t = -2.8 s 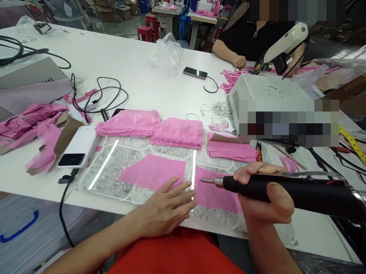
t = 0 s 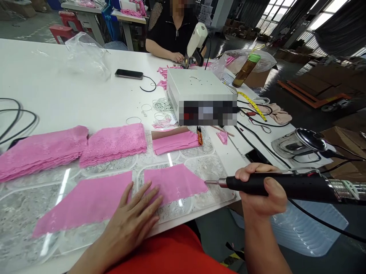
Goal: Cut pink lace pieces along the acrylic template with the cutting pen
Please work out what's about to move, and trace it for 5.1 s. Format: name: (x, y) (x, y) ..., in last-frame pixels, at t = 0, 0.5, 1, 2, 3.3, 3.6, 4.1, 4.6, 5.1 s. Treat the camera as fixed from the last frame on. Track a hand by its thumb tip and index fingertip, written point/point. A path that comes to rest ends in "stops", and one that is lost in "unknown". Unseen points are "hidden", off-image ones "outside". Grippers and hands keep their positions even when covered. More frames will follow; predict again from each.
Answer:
black cutting pen: (283, 186) (270, 181) (261, 176) (249, 168) (218, 199) stops
pink lace piece: (173, 183) (173, 183) (173, 183) (173, 183) (135, 186) (113, 198) (111, 200) (108, 203) (105, 204)
pink lace piece: (86, 201) (86, 201) (86, 201) (86, 201) (86, 201) (96, 215) (93, 216) (90, 219) (89, 218)
left hand: (153, 211)/(164, 199) (153, 212)/(163, 199) (152, 212)/(163, 199) (152, 212)/(162, 199) (100, 179)/(102, 182) (56, 217)/(56, 220) (50, 225)/(53, 227) (42, 238)/(50, 236) (42, 236)/(65, 222)
right hand: (266, 179)/(258, 174) (257, 176)/(250, 169) (244, 171)/(239, 166) (230, 163)/(228, 160) (174, 217)/(174, 209) (136, 218)/(130, 215) (131, 213)/(131, 215) (127, 219)/(127, 222) (119, 220)/(119, 221)

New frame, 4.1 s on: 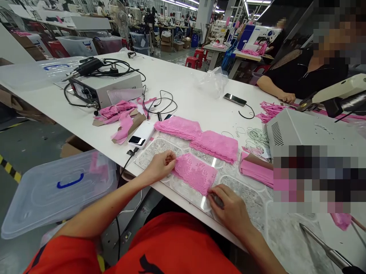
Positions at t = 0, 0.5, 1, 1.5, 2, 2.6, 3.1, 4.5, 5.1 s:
pink lace piece: (196, 173) (193, 173) (192, 172) (193, 174) (193, 169) (177, 125) stops
pink lace piece: (194, 174) (192, 175) (191, 174) (192, 176) (192, 170) (177, 126) hidden hidden hidden
pink lace piece: hidden hidden hidden hidden hidden hidden (213, 140) (214, 144) (188, 167)
left hand: (177, 161)/(175, 163) (168, 165)/(170, 166) (166, 163)/(174, 165) (165, 166)/(169, 167) (167, 155)/(168, 159) (162, 119)/(161, 121) (197, 142)/(195, 143) (186, 148)/(191, 147) (186, 147)/(190, 148)
right hand: (212, 193)/(210, 194) (210, 195)/(207, 196) (209, 190)/(206, 191) (210, 194)/(205, 196) (214, 178)/(217, 187) (198, 126)/(197, 129) (221, 151)/(220, 146) (225, 160)/(217, 159) (204, 145)/(203, 142)

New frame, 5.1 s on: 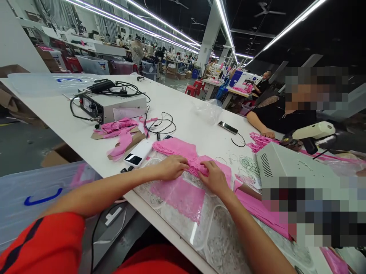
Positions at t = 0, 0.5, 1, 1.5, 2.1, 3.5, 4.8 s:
pink lace piece: (200, 165) (205, 165) (231, 172) (273, 250) (289, 258) (277, 252) (277, 252)
plain pink fabric piece: hidden hidden hidden hidden hidden (258, 203) (261, 222)
left hand: (182, 170)/(187, 172) (198, 171)/(195, 171) (223, 177)/(218, 172) (219, 232)/(225, 231) (226, 244)/(240, 236) (247, 191)/(241, 188) (249, 223)/(248, 218)
right hand: (200, 170)/(199, 166) (207, 162)/(205, 165) (238, 166)/(238, 168) (274, 268)/outside (281, 272)/(276, 265) (246, 200)/(242, 198) (258, 221)/(257, 227)

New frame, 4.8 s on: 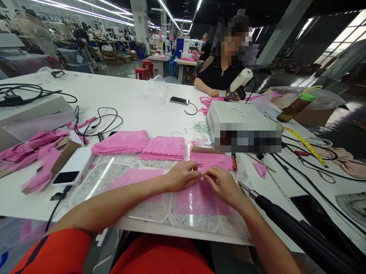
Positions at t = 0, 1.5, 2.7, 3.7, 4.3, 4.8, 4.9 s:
plain pink fabric piece: (209, 174) (198, 199) (199, 199) (208, 200) (198, 196) (203, 192) (206, 192)
left hand: (200, 179)/(201, 176) (185, 212)/(183, 207) (181, 202)/(178, 210) (183, 204)/(182, 209) (184, 194)/(183, 198) (187, 193)/(193, 194) (187, 193)/(196, 196)
right hand: (206, 175)/(206, 180) (212, 207)/(208, 210) (213, 206)/(208, 208) (191, 203)/(192, 210) (210, 200)/(205, 195) (218, 187)/(216, 190) (221, 183)/(218, 184)

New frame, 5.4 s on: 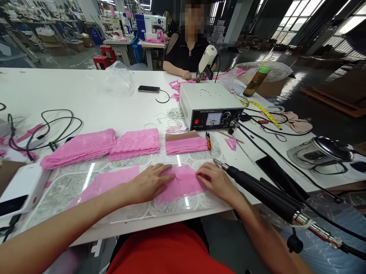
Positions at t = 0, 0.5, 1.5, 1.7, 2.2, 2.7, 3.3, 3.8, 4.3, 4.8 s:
left hand: (164, 184)/(175, 178) (163, 185)/(177, 175) (162, 175)/(162, 178) (163, 172)/(164, 174) (166, 168)/(165, 172) (164, 168)/(165, 171) (166, 169)/(165, 174) (166, 171)/(164, 177) (166, 171)/(164, 177) (169, 172)/(167, 178)
right hand: (200, 176)/(196, 175) (197, 171)/(196, 173) (206, 179)/(203, 179) (206, 179)/(203, 179) (206, 178)/(203, 178) (206, 177)/(202, 178) (208, 174)/(205, 173) (209, 172)/(207, 174) (207, 173)/(204, 174) (203, 173)/(204, 172)

